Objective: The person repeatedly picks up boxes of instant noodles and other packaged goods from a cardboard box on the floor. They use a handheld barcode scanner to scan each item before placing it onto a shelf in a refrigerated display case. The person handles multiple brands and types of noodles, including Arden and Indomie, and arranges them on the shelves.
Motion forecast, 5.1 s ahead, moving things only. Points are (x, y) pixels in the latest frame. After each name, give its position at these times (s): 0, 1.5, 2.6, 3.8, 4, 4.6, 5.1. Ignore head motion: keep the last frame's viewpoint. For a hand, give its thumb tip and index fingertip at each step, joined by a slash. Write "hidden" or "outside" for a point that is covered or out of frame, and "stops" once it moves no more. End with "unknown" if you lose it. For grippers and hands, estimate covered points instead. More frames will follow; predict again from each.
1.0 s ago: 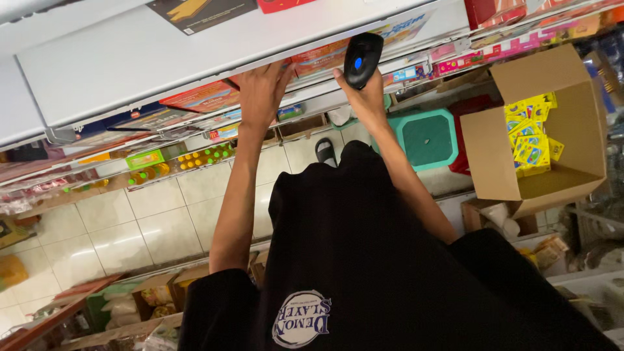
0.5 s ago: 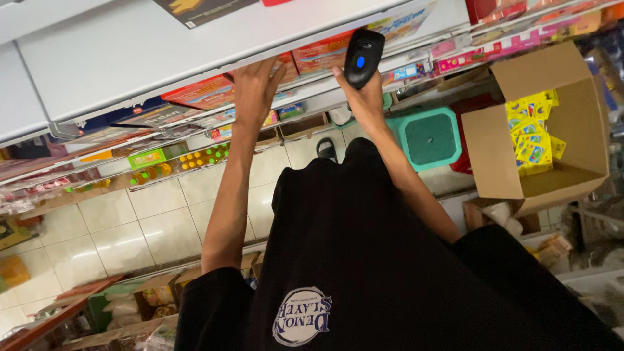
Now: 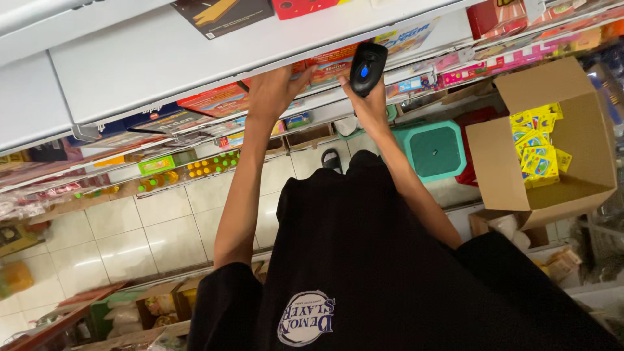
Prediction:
black handheld barcode scanner: (367, 68) (365, 72) (423, 127) (574, 246) (579, 255) (584, 268) (587, 309)
red-orange biscuit box: (276, 83) (273, 86) (291, 73) hidden hidden hidden hidden
left hand: (313, 70)/(299, 61) (298, 72)/(282, 72) (412, 130)/(416, 123) (564, 245)/(569, 235) (575, 256)/(578, 250) (576, 266)/(587, 257) (571, 304)/(571, 298)
right hand: (341, 80)/(356, 70) (339, 84)/(360, 65) (401, 141)/(405, 132) (563, 246)/(568, 241) (564, 255)/(568, 251) (564, 263)/(557, 259) (555, 293)/(575, 306)

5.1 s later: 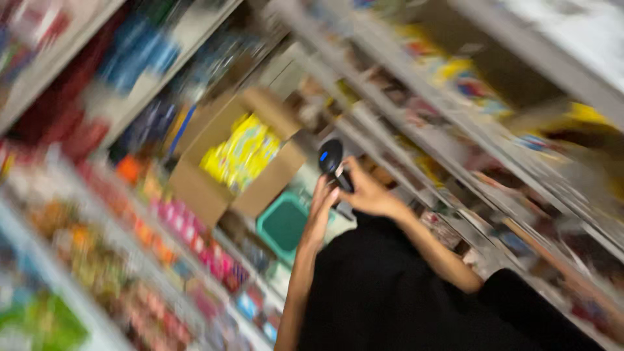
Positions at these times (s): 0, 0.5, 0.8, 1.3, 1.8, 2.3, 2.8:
black handheld barcode scanner: (333, 162) (480, 187) outside outside outside outside outside
left hand: (336, 192)/(333, 171) (475, 211)/(485, 199) outside outside outside outside (606, 268)/(623, 247)
right hand: (335, 192)/(336, 166) (550, 310)/(587, 286) outside outside outside outside outside

